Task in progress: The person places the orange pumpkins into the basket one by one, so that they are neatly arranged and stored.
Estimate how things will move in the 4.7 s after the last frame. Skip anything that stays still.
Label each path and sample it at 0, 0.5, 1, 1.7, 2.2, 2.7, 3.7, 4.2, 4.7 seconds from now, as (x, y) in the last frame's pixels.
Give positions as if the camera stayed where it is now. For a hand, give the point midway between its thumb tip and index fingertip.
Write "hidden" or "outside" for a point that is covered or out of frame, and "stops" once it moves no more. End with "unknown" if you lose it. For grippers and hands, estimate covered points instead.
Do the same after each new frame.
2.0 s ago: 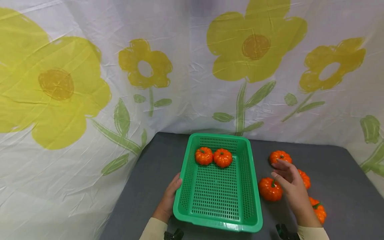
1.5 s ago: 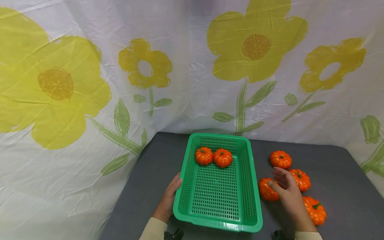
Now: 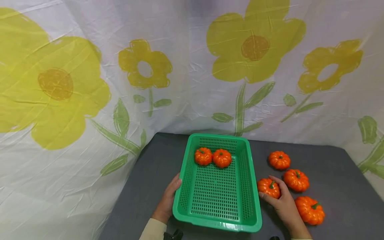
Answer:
small orange pumpkin: (268, 189) (270, 188) (270, 189) (272, 183) (271, 177) (267, 172) (251, 158) (242, 156) (228, 156)
right hand: (261, 182) (263, 181) (265, 181) (267, 176) (266, 170) (262, 164) (247, 153) (238, 151) (223, 152)

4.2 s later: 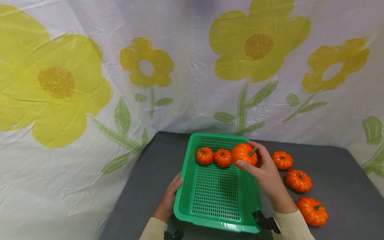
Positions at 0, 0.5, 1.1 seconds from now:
small orange pumpkin: (244, 156) (230, 156) (221, 155)
right hand: (239, 151) (225, 152) (216, 151)

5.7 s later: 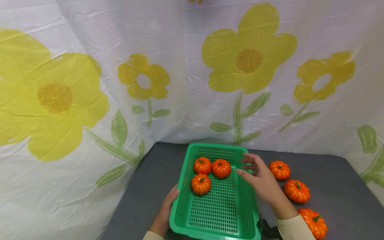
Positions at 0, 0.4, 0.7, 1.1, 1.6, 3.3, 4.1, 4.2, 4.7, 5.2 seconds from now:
small orange pumpkin: (313, 223) (313, 223) (313, 223) (313, 223) (313, 223) (306, 214) (278, 198) (276, 197) (265, 190) (251, 182)
right hand: (237, 160) (259, 165) (283, 173) (307, 185) (312, 204) (308, 205) (279, 192) (277, 191) (267, 183) (253, 176)

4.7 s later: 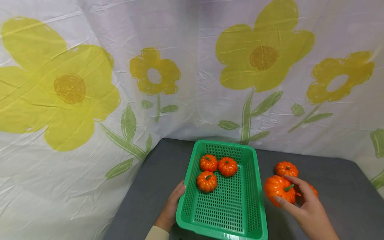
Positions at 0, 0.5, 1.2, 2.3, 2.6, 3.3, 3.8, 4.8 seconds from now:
small orange pumpkin: (280, 191) (266, 183) (245, 173) (228, 169) (227, 173) (226, 181) (226, 186) (227, 186)
right hand: (275, 184) (261, 176) (240, 166) (223, 165) (222, 168) (220, 176) (220, 182) (223, 167)

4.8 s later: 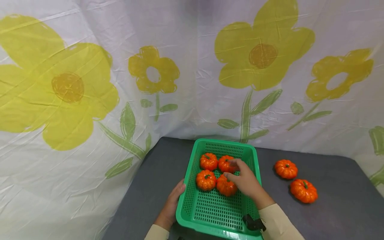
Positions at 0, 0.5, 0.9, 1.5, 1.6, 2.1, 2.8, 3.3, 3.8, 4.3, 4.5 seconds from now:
right hand: (223, 166) (228, 160) (232, 158) (244, 155) (248, 154) (264, 160) (278, 168) (284, 166) (283, 162) stops

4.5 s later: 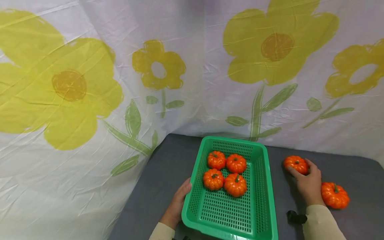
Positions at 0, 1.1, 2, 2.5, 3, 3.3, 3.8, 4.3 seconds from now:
small orange pumpkin: (295, 166) (295, 167) (294, 167) (296, 167) (293, 166) (292, 165) (285, 162) (273, 161)
right hand: (295, 162) (291, 160) (288, 161) (289, 161) (285, 160) (284, 159) (278, 156) (265, 154)

